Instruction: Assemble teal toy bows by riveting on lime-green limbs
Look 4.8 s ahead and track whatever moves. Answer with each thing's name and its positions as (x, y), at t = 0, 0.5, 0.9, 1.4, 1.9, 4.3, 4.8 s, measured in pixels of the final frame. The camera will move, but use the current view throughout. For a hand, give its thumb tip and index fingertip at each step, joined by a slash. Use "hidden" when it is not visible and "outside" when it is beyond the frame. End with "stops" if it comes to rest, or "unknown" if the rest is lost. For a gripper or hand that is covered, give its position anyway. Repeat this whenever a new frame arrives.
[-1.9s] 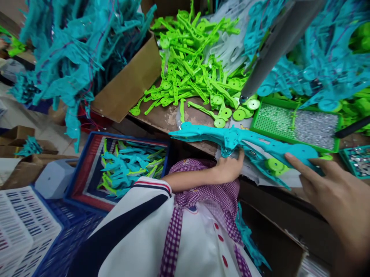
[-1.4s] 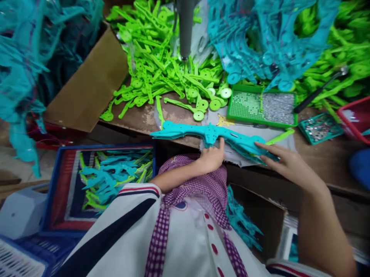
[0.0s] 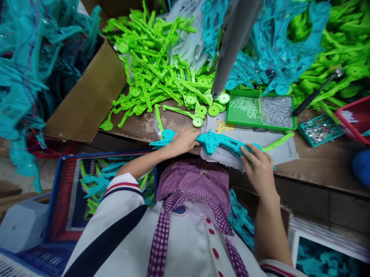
left hand: (197, 143)/(202, 134) (198, 142)/(202, 133) (167, 149)/(167, 149) (168, 152)/(166, 150) (194, 144)/(198, 134) (194, 141)/(197, 136) (195, 141)/(198, 138)
right hand: (243, 157)/(239, 148) (208, 134)/(208, 123) (204, 139)/(203, 134) (204, 141)/(206, 130) (207, 140)/(211, 130) unknown

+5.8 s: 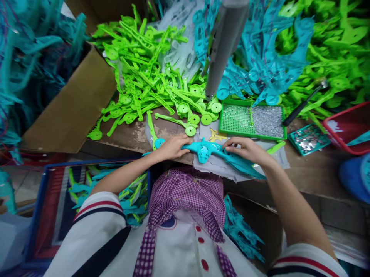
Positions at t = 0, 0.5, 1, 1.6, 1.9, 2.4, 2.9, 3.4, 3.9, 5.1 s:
grey corded electric screwdriver: (225, 45) (225, 45) (225, 45) (225, 45) (225, 45) (174, 49) (269, 68) (261, 75) (275, 106) (230, 123)
right hand: (225, 148)/(223, 149) (221, 150)/(222, 153) (224, 149)/(223, 151) (222, 152)/(222, 147) (223, 151)/(222, 143) (169, 39)/(168, 44) (254, 63)/(243, 74) (245, 71)/(240, 84) (273, 88)/(245, 97) (223, 121)/(213, 119)

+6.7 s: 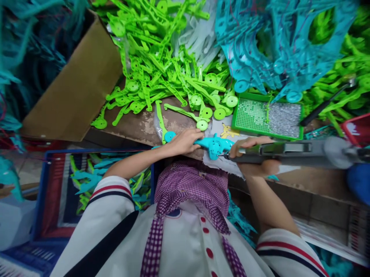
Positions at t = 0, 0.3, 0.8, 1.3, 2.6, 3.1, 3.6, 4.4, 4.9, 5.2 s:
teal toy bow with lime-green limbs: (215, 146) (215, 146) (216, 146) (214, 147) (217, 152) (216, 153) (217, 149) (215, 151) (217, 148) (222, 152)
grey corded electric screwdriver: (292, 153) (276, 154) (275, 156) (273, 98) (176, 12) stops
left hand: (199, 146)/(201, 143) (199, 146)/(201, 143) (199, 146)/(202, 142) (192, 139)/(193, 130) (176, 139)/(173, 136) (176, 131)/(174, 132) (176, 146)/(164, 134) (174, 153)/(164, 139) (180, 141)/(180, 138) (180, 139)/(177, 138)
right hand: (272, 166)/(243, 148) (253, 165)/(237, 150) (250, 161)/(238, 145) (255, 107)/(242, 114) (188, 154)/(182, 142) (170, 135)/(175, 142) unknown

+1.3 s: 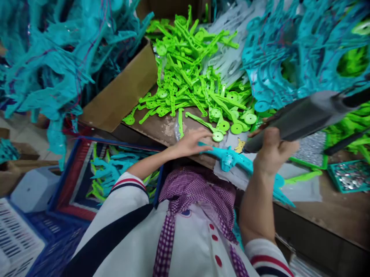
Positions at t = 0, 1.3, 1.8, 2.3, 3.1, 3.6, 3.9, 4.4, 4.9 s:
teal toy bow with lime-green limbs: (228, 158) (231, 163) (230, 163) (232, 159) (230, 161) (231, 160) (235, 164) (238, 162) (241, 162)
grey corded electric screwdriver: (295, 121) (214, 45) (214, 45) (214, 45) (214, 45) (214, 45) (214, 45) (326, 101) (322, 91)
left hand: (207, 147)/(209, 139) (193, 144)/(190, 142) (195, 137)/(193, 138) (193, 150)/(184, 138) (190, 156)/(182, 142) (196, 146)/(196, 144) (196, 145)/(194, 143) (197, 145)/(195, 142) (199, 142)/(196, 141)
right hand: (274, 126)/(261, 131) (201, 161)/(197, 148) (189, 140)/(191, 147) unknown

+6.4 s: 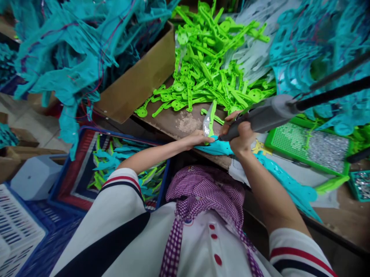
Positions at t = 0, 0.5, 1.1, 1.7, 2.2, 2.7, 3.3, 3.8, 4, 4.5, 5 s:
teal toy bow with lime-green limbs: (253, 156) (251, 157) (259, 161) (257, 161) (258, 160) (251, 157) (245, 157) (250, 158) (247, 157) (259, 162) (255, 163)
grey corded electric screwdriver: (261, 118) (252, 127) outside outside outside (273, 126) (237, 127) (276, 132) (307, 150) outside outside
left hand: (216, 141)/(210, 141) (216, 142)/(211, 140) (201, 151)/(200, 147) (201, 146)/(196, 144) (199, 146)/(196, 144) (199, 144)/(196, 143) (199, 144)/(198, 143) (199, 147)/(198, 143) (199, 148)/(198, 145) (197, 147)/(193, 145) (198, 147)/(191, 146)
right hand: (240, 123)/(228, 120) (226, 134)/(221, 131) outside/(358, 107) (359, 92)/(334, 101) outside/(349, 97) (251, 133)/(228, 123) (214, 136)/(209, 131) (266, 135)/(244, 128) outside/(308, 133) outside/(366, 106) (362, 98)/(335, 107)

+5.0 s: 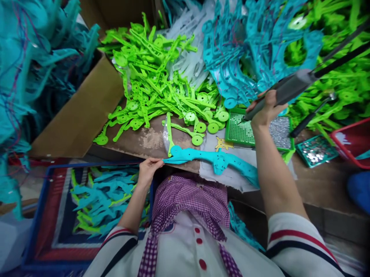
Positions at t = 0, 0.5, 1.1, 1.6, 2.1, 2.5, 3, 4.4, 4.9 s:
grey corded electric screwdriver: (280, 93) (277, 120) (223, 139) (228, 142) (235, 145) (233, 143) (215, 141) (212, 142) (224, 141)
left hand: (164, 161)/(160, 161) (189, 150)/(187, 144) (192, 162)/(194, 150) (194, 157)/(193, 155) (195, 156)/(192, 156) (194, 161)/(194, 155) (192, 164)/(195, 149) (190, 163)/(193, 150) (190, 163)/(191, 150)
right hand: (269, 91)/(261, 99) (307, 114)/(260, 114) (209, 149)/(197, 140) (215, 153)/(198, 142) (219, 157)/(201, 144) (219, 155)/(198, 141) (199, 151)/(193, 141) (194, 152)/(186, 145) (203, 146)/(194, 132)

